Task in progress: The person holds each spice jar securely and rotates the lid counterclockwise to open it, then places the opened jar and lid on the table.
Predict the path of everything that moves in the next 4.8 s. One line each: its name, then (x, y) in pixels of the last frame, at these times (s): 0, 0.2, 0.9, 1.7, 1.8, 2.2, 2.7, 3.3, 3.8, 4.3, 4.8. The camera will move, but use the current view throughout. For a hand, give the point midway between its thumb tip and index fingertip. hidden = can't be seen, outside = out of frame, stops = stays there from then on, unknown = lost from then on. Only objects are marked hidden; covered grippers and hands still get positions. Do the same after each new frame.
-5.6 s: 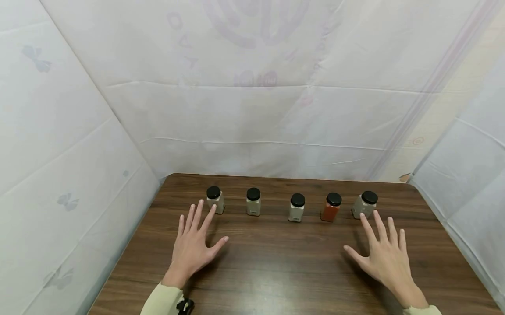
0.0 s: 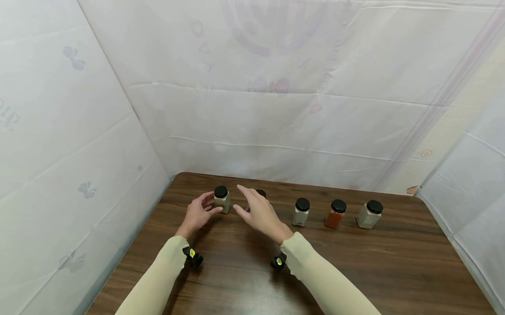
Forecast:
right hand: (229, 196) (227, 195) (220, 194) (216, 191) stops

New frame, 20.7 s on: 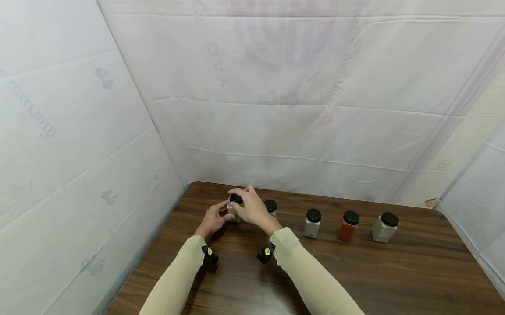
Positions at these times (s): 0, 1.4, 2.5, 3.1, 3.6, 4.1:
black spice jar lid: (236, 199) (239, 208) (237, 228) (235, 235) (234, 236) (231, 237)
right hand: (222, 198) (231, 209) (228, 228) (226, 236) (224, 238) (222, 238)

